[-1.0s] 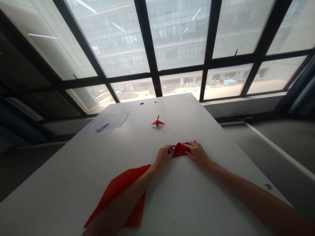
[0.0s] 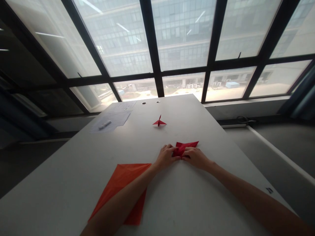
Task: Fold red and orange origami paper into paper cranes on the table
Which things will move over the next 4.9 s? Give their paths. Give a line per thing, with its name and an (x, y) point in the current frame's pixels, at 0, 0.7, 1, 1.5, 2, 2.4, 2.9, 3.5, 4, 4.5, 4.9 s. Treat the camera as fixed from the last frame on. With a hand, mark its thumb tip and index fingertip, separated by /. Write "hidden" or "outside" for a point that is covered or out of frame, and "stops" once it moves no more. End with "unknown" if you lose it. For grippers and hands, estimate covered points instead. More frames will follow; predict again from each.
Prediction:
left hand: (181, 158)/(179, 149) (179, 152)/(182, 151) (183, 159)/(187, 152) (185, 161)/(187, 153) (186, 161)/(187, 155) (184, 157)/(187, 153) (180, 156)/(187, 155) (183, 155)/(185, 155) (182, 155)/(184, 156) (180, 151)/(182, 152) (177, 149)/(175, 137)
right hand: (183, 157)/(182, 158) (186, 152)/(186, 154) (190, 150)/(190, 151) (182, 146)/(186, 143) (181, 147)/(183, 145) (192, 140)/(192, 140) (193, 143)/(193, 144) (186, 143)/(182, 139) (188, 147)/(186, 152) (185, 146)/(181, 139) (186, 145)/(185, 139)

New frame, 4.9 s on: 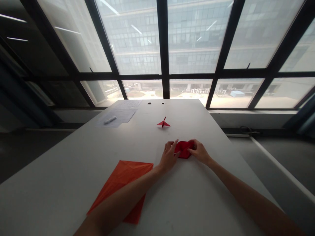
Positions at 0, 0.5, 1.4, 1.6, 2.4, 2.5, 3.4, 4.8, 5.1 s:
partly folded red origami paper: (184, 149) (183, 150) (185, 153) (185, 153) (188, 153) (188, 153) (183, 159) (183, 158) (181, 154)
left hand: (179, 152)/(178, 140) (177, 149)/(177, 141) (181, 155)/(184, 147) (180, 158)/(183, 146) (179, 158)/(183, 149) (179, 158)/(183, 149) (182, 154)/(183, 152) (181, 152)/(182, 151) (179, 148)/(178, 148)
right hand: (189, 149)/(188, 143) (187, 152)/(186, 140) (188, 153)/(187, 140) (189, 152)/(187, 142) (194, 145)/(192, 146) (194, 143)/(192, 146) (190, 148)/(189, 140) (190, 147)/(191, 145) (187, 151)/(188, 141)

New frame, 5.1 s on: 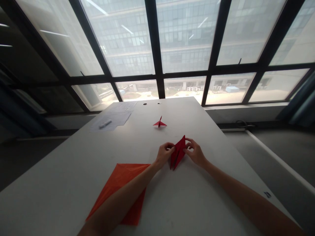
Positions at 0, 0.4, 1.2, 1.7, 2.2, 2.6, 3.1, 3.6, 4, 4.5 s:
partly folded red origami paper: (178, 153) (179, 152) (179, 156) (179, 150) (179, 154) (181, 154) (181, 153) (181, 153) (184, 154) (188, 155)
left hand: (176, 147)/(176, 146) (178, 148)/(176, 142) (179, 149)/(182, 146) (174, 144)/(178, 145) (176, 146)/(179, 145) (171, 142)/(170, 140) (174, 144)/(175, 143) (173, 144)/(174, 145) (172, 143)/(172, 143) (175, 148)/(174, 149)
right hand: (184, 149)/(184, 139) (184, 149)/(184, 139) (182, 152)/(182, 140) (181, 148)/(180, 147) (177, 156)/(178, 159) (179, 156)/(179, 158) (179, 155)/(180, 158) (180, 155)/(180, 157) (184, 157)/(184, 159) (189, 158)/(190, 162)

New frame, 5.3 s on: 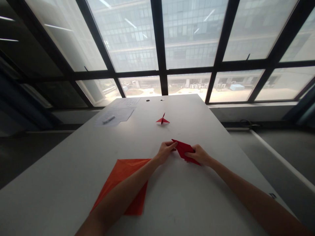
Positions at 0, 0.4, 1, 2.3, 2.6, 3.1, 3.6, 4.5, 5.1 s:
left hand: (177, 143)/(180, 144) (177, 142)/(178, 144) (173, 139)/(175, 144) (173, 139)/(179, 140) (178, 145)/(182, 143) (174, 140)/(179, 140) (181, 148)/(183, 146) (179, 145)/(180, 142) (178, 145)/(181, 139)
right hand: (185, 154)/(185, 155) (185, 154)/(185, 156) (185, 154)/(184, 155) (185, 151)/(185, 156) (184, 149)/(184, 154) (184, 155)/(183, 156) (183, 154)/(183, 154) (185, 148)/(184, 146) (187, 149)/(185, 143)

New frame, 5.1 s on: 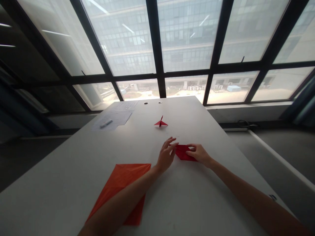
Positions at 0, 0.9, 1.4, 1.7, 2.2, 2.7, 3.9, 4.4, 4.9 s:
partly folded red origami paper: (184, 152) (182, 152) (182, 153) (183, 153) (182, 152) (185, 141) (182, 149) (179, 148) (181, 149)
left hand: (177, 148)/(180, 142) (184, 161)/(181, 147) (178, 153)/(181, 152) (177, 152)/(180, 147) (177, 153)/(178, 152) (176, 145)/(167, 136) (178, 148)/(176, 141) (177, 146)/(174, 142) (181, 149)/(181, 147)
right hand: (186, 152)/(184, 146) (183, 160)/(182, 147) (186, 152)/(183, 151) (189, 149)/(185, 148) (188, 153)/(185, 152) (190, 145)/(191, 139) (186, 147)/(186, 143) (182, 152)/(182, 145) (183, 150)/(185, 151)

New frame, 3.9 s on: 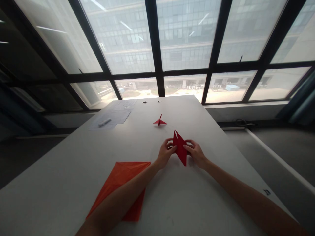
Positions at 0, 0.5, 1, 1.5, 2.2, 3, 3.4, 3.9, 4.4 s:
partly folded red origami paper: (180, 147) (178, 146) (180, 148) (178, 155) (181, 149) (181, 148) (181, 151) (185, 155) (182, 153)
left hand: (177, 146)/(175, 139) (175, 144)/(173, 140) (179, 148)/(180, 145) (172, 142)/(174, 142) (179, 147)/(180, 143) (177, 148)/(175, 144) (180, 148)/(177, 142) (184, 159)/(188, 159) (183, 158)/(185, 156)
right hand: (185, 145)/(184, 141) (181, 150)/(181, 143) (181, 149)/(183, 150) (181, 156)/(182, 157) (185, 145)/(183, 150) (184, 145)/(182, 140) (184, 147)/(185, 141) (186, 149)/(185, 149) (185, 157)/(183, 159)

